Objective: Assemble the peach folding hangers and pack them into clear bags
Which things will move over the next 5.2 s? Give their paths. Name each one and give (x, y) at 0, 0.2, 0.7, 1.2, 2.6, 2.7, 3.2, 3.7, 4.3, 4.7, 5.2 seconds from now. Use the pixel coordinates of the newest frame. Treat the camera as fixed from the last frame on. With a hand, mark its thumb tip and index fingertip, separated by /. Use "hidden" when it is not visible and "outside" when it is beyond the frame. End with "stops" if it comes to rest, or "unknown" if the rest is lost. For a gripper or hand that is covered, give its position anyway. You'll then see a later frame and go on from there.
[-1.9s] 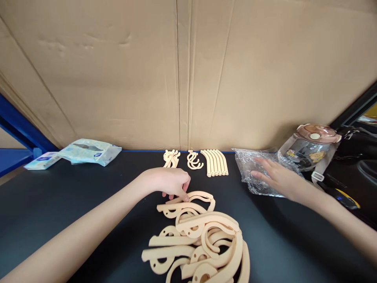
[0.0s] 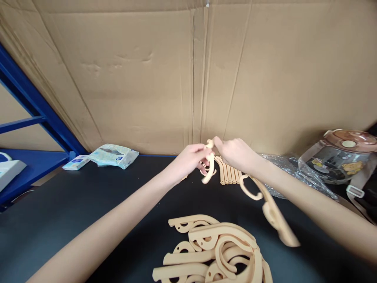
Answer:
peach folding hanger: (259, 189) (267, 170) (253, 164) (202, 143) (190, 170) (189, 169) (196, 171) (200, 169) (198, 166) (199, 166) (205, 152)
small peach hanger end piece: (209, 164) (206, 157) (181, 165) hidden hidden hidden hidden hidden hidden hidden hidden
curved peach hanger arm: hidden hidden hidden (224, 135) (250, 170) (244, 170) (242, 170) (243, 171) stops
left hand: (218, 152)/(216, 162) (210, 153)/(209, 157) (183, 150)/(180, 154) (207, 140)/(209, 147) (211, 158)/(209, 163) (209, 156)/(211, 160) (209, 151)/(214, 156) (209, 149)/(214, 149) (206, 144)/(212, 147) (205, 144)/(211, 147) (205, 154)/(213, 147)
right hand: (216, 144)/(218, 149) (229, 126)/(225, 137) (246, 124)/(242, 125) (238, 134)/(242, 129) (235, 154)/(241, 157) (235, 160)/(239, 158) (236, 160)/(240, 160) (233, 159)/(240, 165) (219, 157)/(234, 154) (214, 162)/(228, 156) (206, 159)/(212, 163)

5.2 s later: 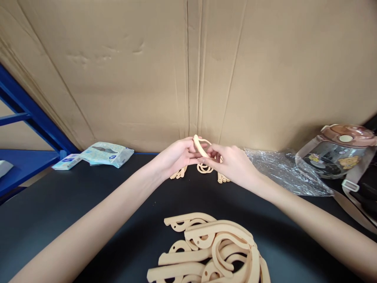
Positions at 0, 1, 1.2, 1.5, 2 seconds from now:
peach folding hanger: (201, 149) (247, 176) (257, 176) (265, 161) (251, 162)
curved peach hanger arm: (238, 170) (248, 169) stops
peach hanger hook: hidden (212, 164) (219, 164) (202, 157) (207, 163)
left hand: (201, 151)/(209, 143) (216, 149)/(215, 156) (221, 157)/(218, 161) (205, 151)/(203, 152) (205, 161)/(203, 157)
right hand: (202, 156)/(208, 160) (223, 149)/(217, 151) (221, 144)/(218, 151) (235, 128)/(227, 135) (236, 129)/(228, 133)

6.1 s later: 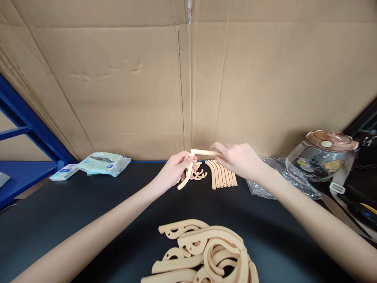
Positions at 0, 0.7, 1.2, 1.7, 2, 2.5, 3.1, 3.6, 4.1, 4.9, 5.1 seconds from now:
peach folding hanger: (203, 153) (204, 171) (212, 181) (226, 169) (223, 171) (222, 166) (219, 171) (216, 173) (220, 171) (218, 171) (216, 172)
peach folding hanger: (183, 226) (183, 226) (183, 226) (183, 226) (183, 226) (183, 226) (183, 226) (183, 226) (183, 226) (187, 225) (192, 222)
small peach hanger end piece: (187, 175) (187, 192) (196, 192) (175, 169) (170, 172) (165, 176) (168, 176) (167, 172) stops
left hand: (196, 156)/(198, 161) (200, 164)/(200, 179) (201, 170)/(199, 184) (180, 157)/(177, 159) (174, 167)/(168, 166) (160, 192)/(157, 186) (176, 173)/(168, 175) (183, 208)/(179, 199) (173, 254)/(174, 222) (168, 230)/(167, 225) (172, 225)/(171, 220)
right hand: (218, 153)/(215, 151) (204, 171)/(204, 171) (208, 169)/(202, 170) (216, 154)/(216, 158) (217, 158)/(217, 160) (217, 161)/(225, 168) (224, 166)/(225, 172) (224, 171)/(226, 175) (219, 168)/(225, 173) (216, 167)/(217, 167) (210, 167)/(215, 170)

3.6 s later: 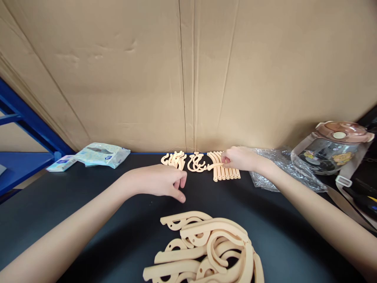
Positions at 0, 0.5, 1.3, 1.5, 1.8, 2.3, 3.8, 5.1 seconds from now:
peach folding hanger: (186, 218) (186, 218) (190, 218) (194, 214) (203, 199) (224, 166) (232, 163) (193, 179)
small peach hanger end piece: hidden hidden hidden hidden hidden (181, 160) (174, 165) (174, 165)
left hand: (185, 200)/(180, 191) (175, 246)/(176, 214) (170, 222)/(168, 218) (174, 218)/(173, 213) (192, 186)/(190, 182) (194, 137)/(197, 146) (179, 140)/(180, 145) (206, 178)/(202, 182)
right hand: (227, 163)/(228, 167) (222, 160)/(228, 165) (218, 159)/(220, 159) (212, 159)/(217, 162) (193, 187)/(204, 192) (211, 143)/(209, 142) (239, 125)/(235, 125) (218, 149)/(216, 154)

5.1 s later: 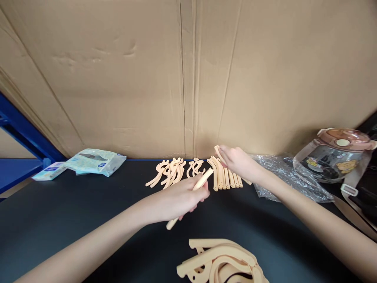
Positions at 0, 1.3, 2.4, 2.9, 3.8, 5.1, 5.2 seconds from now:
peach folding hanger: (194, 191) (208, 154) (252, 175) (207, 153) (244, 148) (235, 174) (235, 174)
small peach hanger end piece: hidden hidden hidden (185, 174) (192, 176) (173, 172) (173, 172)
left hand: (208, 190)/(204, 193) (200, 155)/(206, 162) (202, 158)/(200, 159) (200, 154)/(200, 161) (200, 161)/(197, 172) (181, 198)/(169, 196) (194, 224)/(180, 220)
right hand: (220, 156)/(218, 161) (222, 151)/(212, 149) (238, 134)/(233, 138) (226, 153)/(226, 153) (234, 132)/(231, 142) (239, 178)/(233, 184) (239, 177)/(230, 181)

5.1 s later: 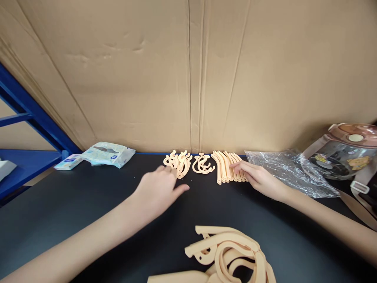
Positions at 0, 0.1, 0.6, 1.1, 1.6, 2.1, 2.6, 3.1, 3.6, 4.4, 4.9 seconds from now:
peach folding hanger: (233, 237) (233, 237) (233, 237) (233, 237) (233, 237) (233, 237) (233, 237) (233, 237) (233, 237) (233, 237) (236, 229)
left hand: (187, 188)/(176, 186) (200, 212)/(187, 208) (213, 234)/(200, 231) (226, 189)/(228, 176) (229, 193)/(228, 177) (219, 186)/(219, 181) (222, 184)/(220, 172) (227, 184)/(223, 170) (226, 182)/(225, 172) (223, 182)/(221, 171) (204, 247)/(196, 230)
right hand: (244, 171)/(237, 177) (243, 171)/(235, 174) (235, 171)/(228, 165) (238, 166)/(234, 166) (232, 200)/(227, 162) (232, 198)/(227, 153) (231, 189)/(220, 147) (233, 184)/(225, 150) (232, 179)/(226, 156) (240, 170)/(238, 168) (225, 218)/(228, 224)

